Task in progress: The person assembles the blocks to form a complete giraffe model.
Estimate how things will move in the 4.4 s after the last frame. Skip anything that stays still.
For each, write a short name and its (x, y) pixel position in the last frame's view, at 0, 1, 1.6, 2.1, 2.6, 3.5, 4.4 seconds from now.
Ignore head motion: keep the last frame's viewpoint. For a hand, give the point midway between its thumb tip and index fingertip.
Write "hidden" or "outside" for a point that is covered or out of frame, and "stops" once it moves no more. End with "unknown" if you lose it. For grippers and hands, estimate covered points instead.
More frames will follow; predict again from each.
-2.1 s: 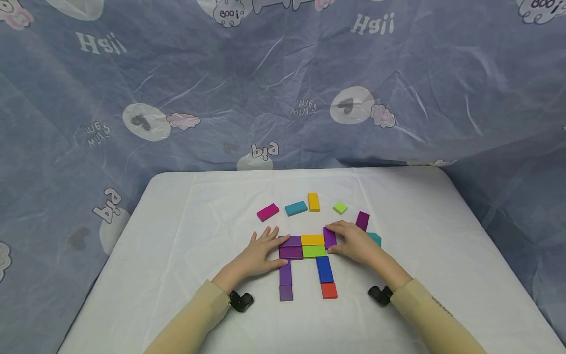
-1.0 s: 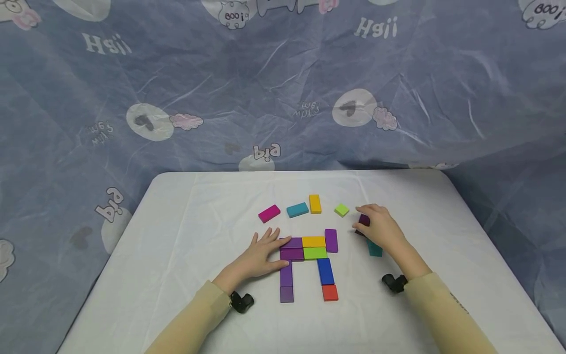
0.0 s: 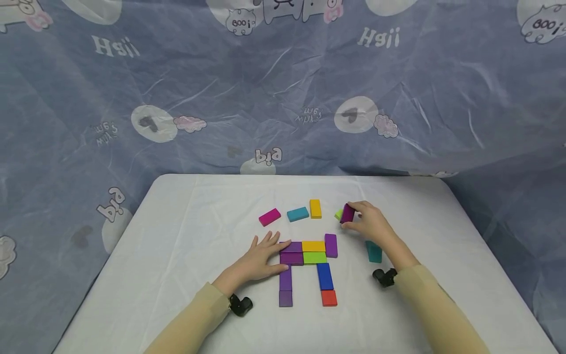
dark plum rectangular block: (348, 213) (331, 221) (330, 223) stops
right hand: (352, 215) (336, 220) (336, 220) (336, 221) (335, 216) (324, 206) (326, 203)

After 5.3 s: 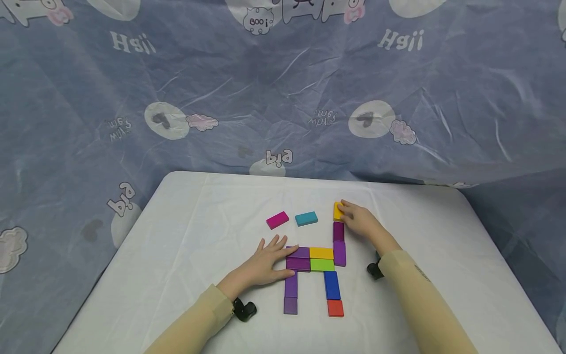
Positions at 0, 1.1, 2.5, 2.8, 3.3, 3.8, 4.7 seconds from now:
teal rectangular block: (306, 218) (306, 218) (306, 218) (306, 218) (308, 221) (333, 194) (351, 200)

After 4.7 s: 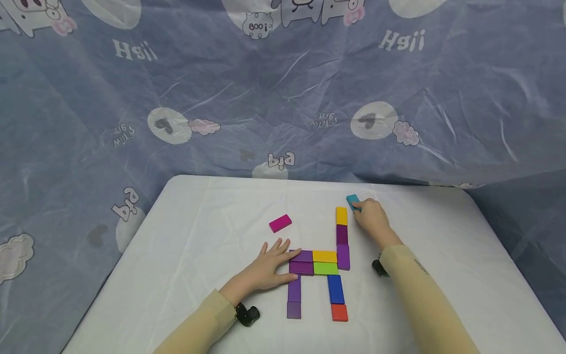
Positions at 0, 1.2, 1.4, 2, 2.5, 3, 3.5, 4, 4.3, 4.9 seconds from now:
teal rectangular block: (354, 203) (342, 199) stops
right hand: (362, 207) (349, 204) (348, 204) (349, 204) (349, 205) (353, 200) (374, 207) (386, 234) (390, 251) (396, 261)

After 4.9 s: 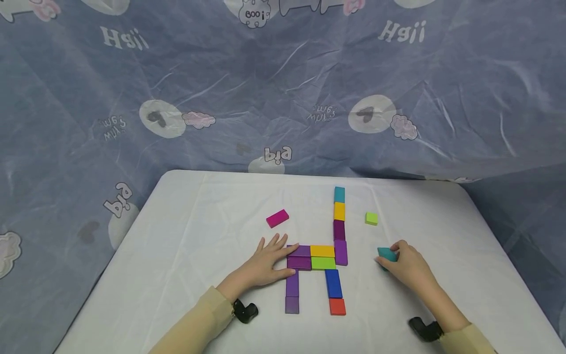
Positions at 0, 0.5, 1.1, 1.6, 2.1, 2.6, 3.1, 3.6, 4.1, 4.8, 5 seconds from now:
teal triangular block: (387, 255) (382, 234) (369, 201) (361, 204) (361, 200) (361, 199) (360, 198) (360, 198) (360, 198) (360, 198) hidden
small lime green square block: (371, 218) (371, 218) (371, 218) (371, 218) (371, 218) (371, 218) (370, 219) (370, 219) (368, 201) (350, 180) (347, 182)
right hand: (393, 256) (390, 232) (380, 196) (372, 197) (374, 196) (377, 194) (378, 217) (378, 220) (376, 202) (358, 182) (356, 183)

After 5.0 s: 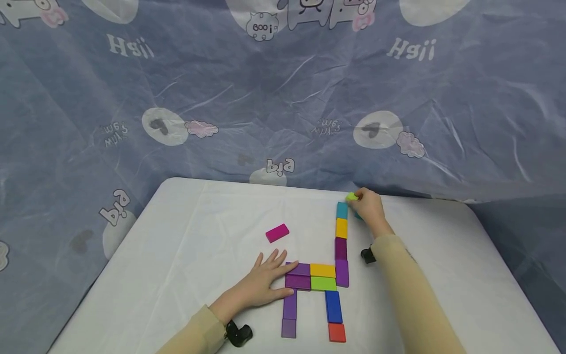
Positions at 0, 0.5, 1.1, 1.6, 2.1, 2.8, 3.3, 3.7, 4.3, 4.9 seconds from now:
teal triangular block: hidden hidden hidden hidden hidden (365, 214) (365, 213) (362, 208) (360, 204) (357, 202)
right hand: (360, 198) (359, 202) (349, 203) (349, 203) (353, 200) (377, 215) (374, 217) (375, 207) (373, 202) (371, 200)

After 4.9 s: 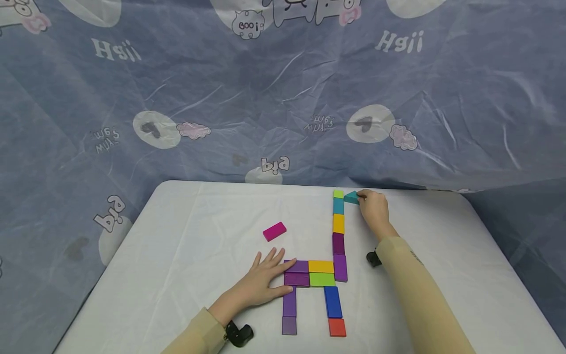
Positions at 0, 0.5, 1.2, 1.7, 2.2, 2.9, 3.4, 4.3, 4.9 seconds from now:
right hand: (366, 195) (365, 193) (339, 200) (339, 201) (339, 203) (345, 213) (344, 259) (333, 277) (336, 281)

